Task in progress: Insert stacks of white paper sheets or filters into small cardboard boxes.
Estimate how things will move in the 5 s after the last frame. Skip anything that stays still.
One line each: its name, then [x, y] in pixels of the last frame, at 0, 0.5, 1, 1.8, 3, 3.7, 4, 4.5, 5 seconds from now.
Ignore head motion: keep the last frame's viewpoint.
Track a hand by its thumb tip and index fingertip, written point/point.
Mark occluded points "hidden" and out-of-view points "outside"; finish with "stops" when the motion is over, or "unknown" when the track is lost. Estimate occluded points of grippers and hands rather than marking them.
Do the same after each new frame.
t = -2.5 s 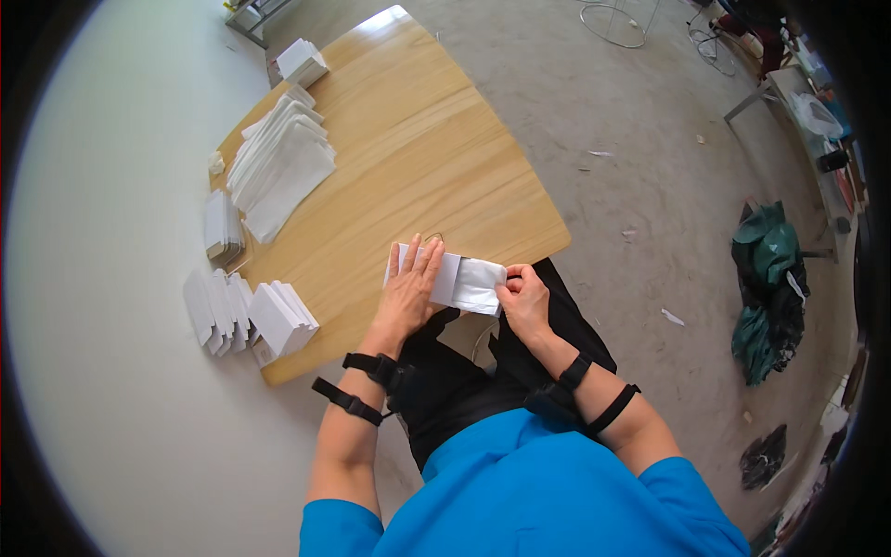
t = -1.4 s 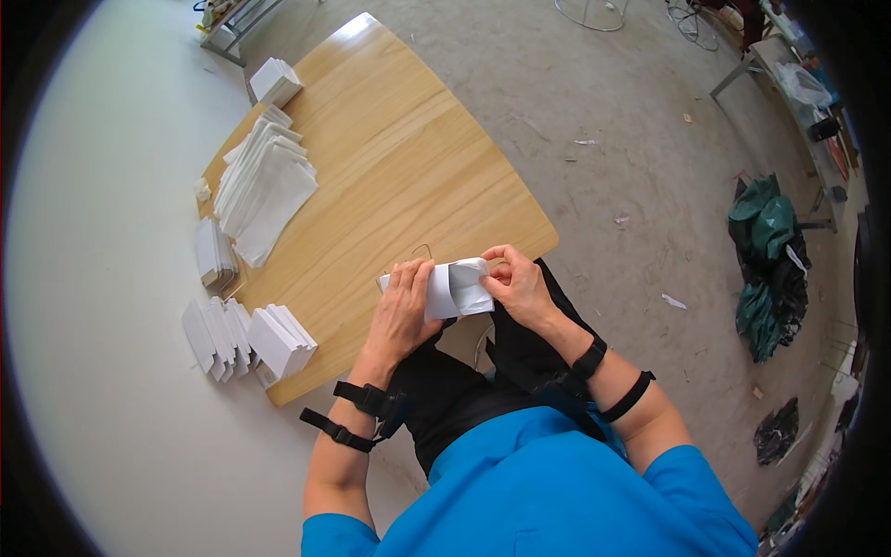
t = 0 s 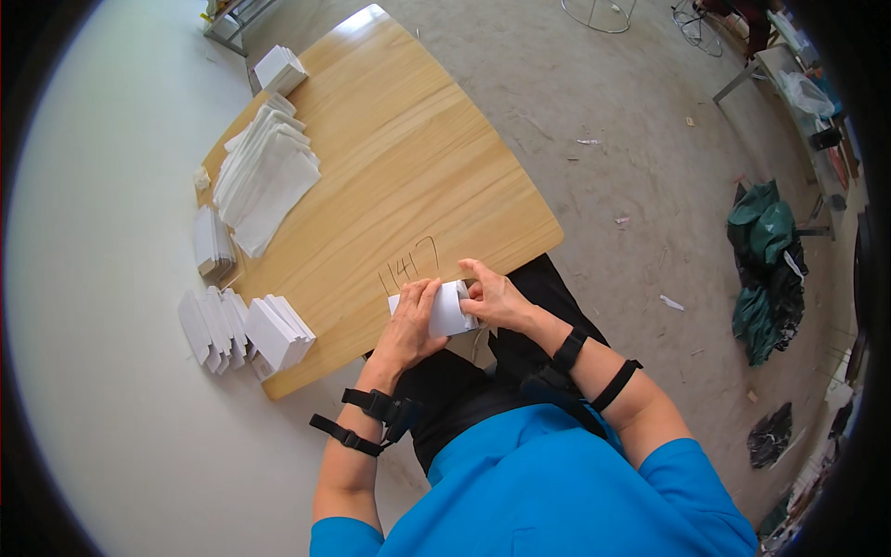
small white cardboard box: [434, 309] [434, 310] [434, 309] [421, 314] [423, 278] [467, 393] [477, 419] [483, 454] [415, 471]
folded stack of white paper sheets: [464, 301] [466, 301] [466, 302] [450, 298] hidden [457, 368] [469, 398] [443, 433] [411, 472]
left hand: [441, 336]/[439, 283] [443, 337]/[441, 282] [443, 337]/[437, 280] [437, 344]/[415, 279] [450, 293]/[382, 276] [448, 402]/[446, 383] [454, 425]/[458, 406] [486, 491]/[503, 412] [438, 512]/[418, 433]
right hand: [467, 302]/[464, 262] [469, 306]/[466, 261] [475, 290]/[476, 263] [481, 305]/[461, 304] [449, 277]/[434, 246] [480, 382]/[474, 361] [490, 406]/[488, 396] [501, 434]/[481, 409] [476, 527]/[450, 511]

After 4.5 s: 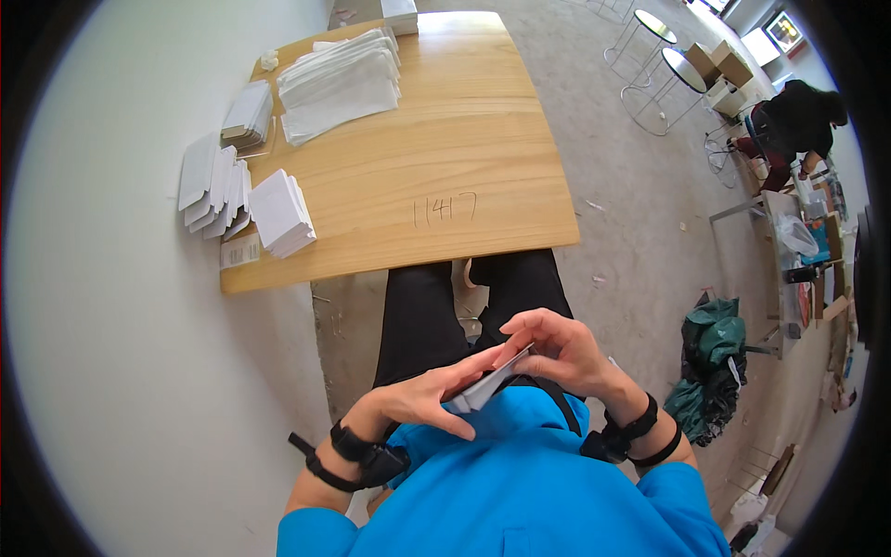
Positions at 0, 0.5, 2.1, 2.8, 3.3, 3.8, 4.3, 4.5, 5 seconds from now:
small white cardboard box: [483, 386] [437, 362] [445, 379] [447, 389] [449, 396] [458, 403] [467, 413] stops
folded stack of white paper sheets: [461, 341] [432, 362] [463, 383] [488, 409] [468, 399] [478, 407] [481, 420] stops
left hand: [475, 431]/[503, 356] [436, 430]/[462, 312] [424, 423]/[481, 316] unknown
right hand: [516, 360]/[506, 327] [531, 411]/[542, 353] [553, 418]/[545, 403] [540, 411]/[567, 410] [535, 408]/[559, 406] [550, 412]/[570, 406] [532, 410]/[541, 399] [532, 404]/[544, 394] [536, 402]/[546, 396]

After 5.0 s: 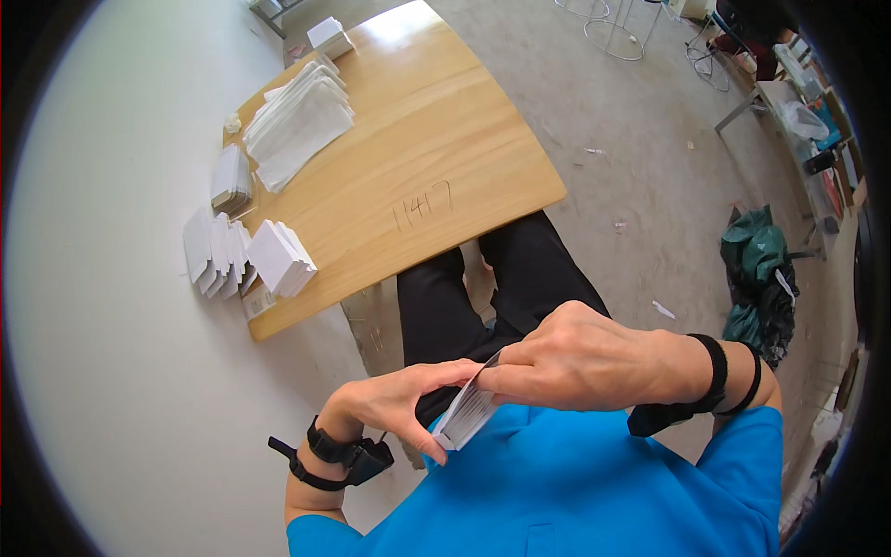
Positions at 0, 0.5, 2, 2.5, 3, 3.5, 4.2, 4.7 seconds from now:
small white cardboard box: [465, 408] [475, 407] [468, 396] [466, 314] [438, 220] [451, 316] [457, 358] [460, 364]
folded stack of white paper sheets: [468, 409] [478, 397] [470, 375] [468, 296] [454, 286] [438, 276] [447, 325] hidden
left hand: [445, 466]/[495, 378] [448, 459]/[500, 392] [430, 425]/[499, 375] [453, 332]/[450, 306] [428, 230]/[420, 212] [428, 318]/[404, 281] [424, 338]/[426, 335] [427, 341]/[431, 328]
right hand: [518, 384]/[526, 377] [516, 375]/[522, 366] [496, 344]/[490, 308] [483, 304]/[483, 270] [450, 216]/[443, 193] [473, 284]/[469, 252] [473, 319]/[469, 311] [474, 322]/[467, 312]

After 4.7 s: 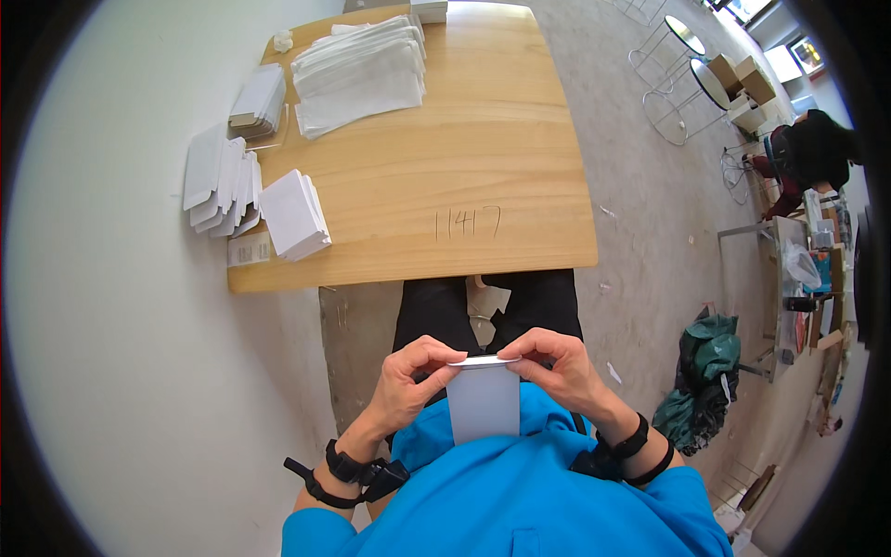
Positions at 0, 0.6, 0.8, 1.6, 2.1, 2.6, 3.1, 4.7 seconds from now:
left hand: [457, 370]/[464, 359] [454, 374]/[461, 355] [454, 374]/[461, 358] [456, 370]/[462, 359] [456, 370]/[463, 360] [457, 379]/[465, 370] [456, 381]/[464, 371] [460, 396]/[465, 347]
right hand: [509, 367]/[503, 355] [510, 362]/[506, 353] [510, 364]/[506, 355] [510, 367]/[503, 356] [510, 360]/[504, 356] [508, 372]/[510, 368] [518, 371]/[512, 367] [529, 391]/[521, 380]

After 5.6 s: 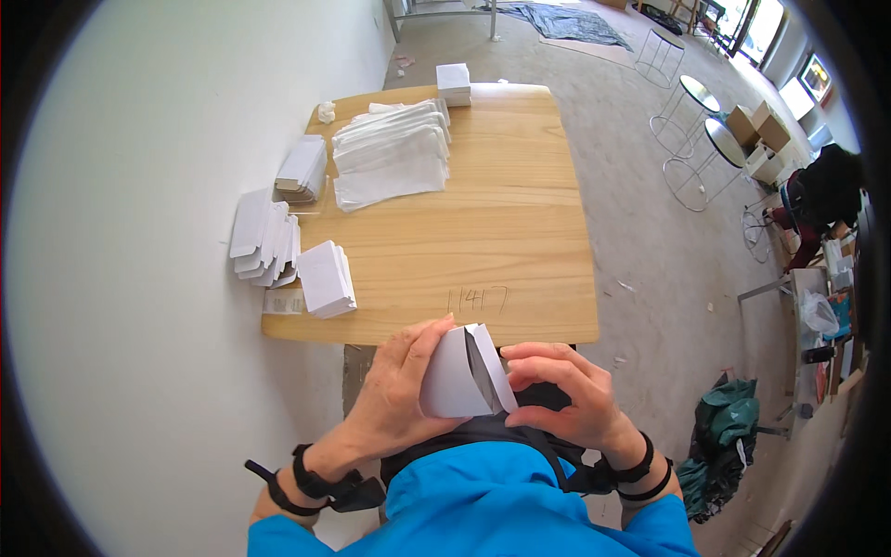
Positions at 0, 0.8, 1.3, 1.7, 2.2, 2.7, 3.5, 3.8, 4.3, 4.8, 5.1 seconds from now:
small white cardboard box: [454, 376] [474, 398] [462, 416] [463, 419] [457, 411] [461, 395] [467, 396] [470, 400] [470, 389] [465, 378] [467, 375]
folded stack of white paper sheets: hidden [507, 402] [498, 419] [506, 417] [489, 418] [499, 401] hidden hidden hidden hidden hidden
left hand: [463, 410]/[447, 320] [462, 443]/[490, 338] [447, 463]/[500, 363] [447, 466]/[502, 367] [439, 454]/[497, 356] [435, 433]/[497, 338] [448, 431]/[508, 345] [457, 437]/[512, 360] [460, 423]/[494, 351] [454, 404]/[482, 342] [462, 400]/[483, 342]
right hand: [507, 410]/[515, 363] [504, 463]/[522, 412] [503, 479]/[504, 430] [504, 480]/[505, 446] [510, 462]/[517, 440] [518, 453]/[524, 441] [508, 459]/[525, 434] [506, 451]/[523, 418] [506, 405]/[524, 375] [513, 372]/[516, 354] [508, 358]/[510, 350]

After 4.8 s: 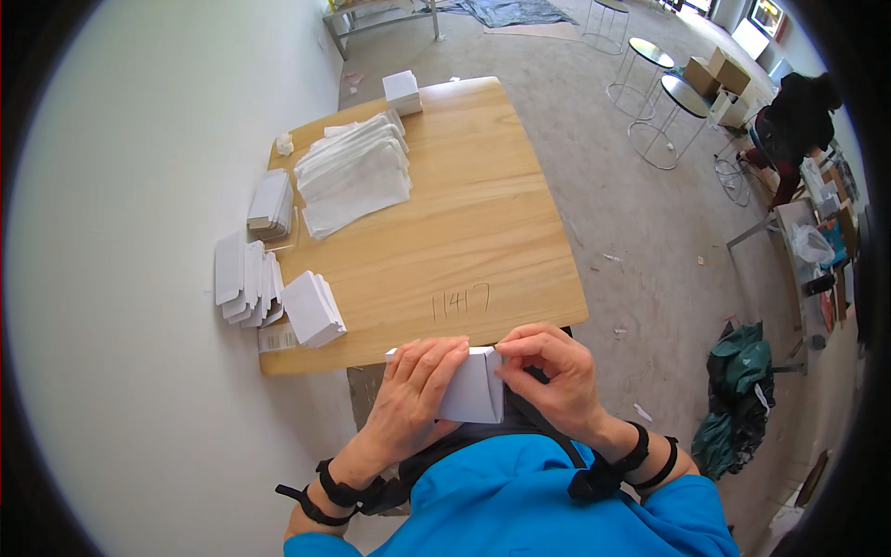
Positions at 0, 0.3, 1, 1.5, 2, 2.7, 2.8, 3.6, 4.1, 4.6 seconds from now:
small white cardboard box: [457, 384] [459, 380] [486, 412] [485, 434] [485, 442] [480, 444] [479, 443] [479, 449] [467, 458] [469, 461]
left hand: [454, 410]/[465, 347] [462, 404]/[468, 345] [488, 416]/[453, 365] [465, 426]/[458, 399] [465, 427]/[463, 417] [461, 440]/[462, 426] [458, 438]/[458, 424] [449, 431]/[454, 424] [440, 434]/[449, 419] [442, 443]/[450, 424]
right hand: [502, 370]/[501, 351] [495, 357]/[495, 348] [478, 394]/[483, 376] [496, 410]/[494, 394] [495, 417]/[492, 410] [498, 434]/[493, 410] [498, 433]/[494, 405] [494, 435]/[487, 411] [491, 443]/[478, 440] [494, 458]/[480, 443]

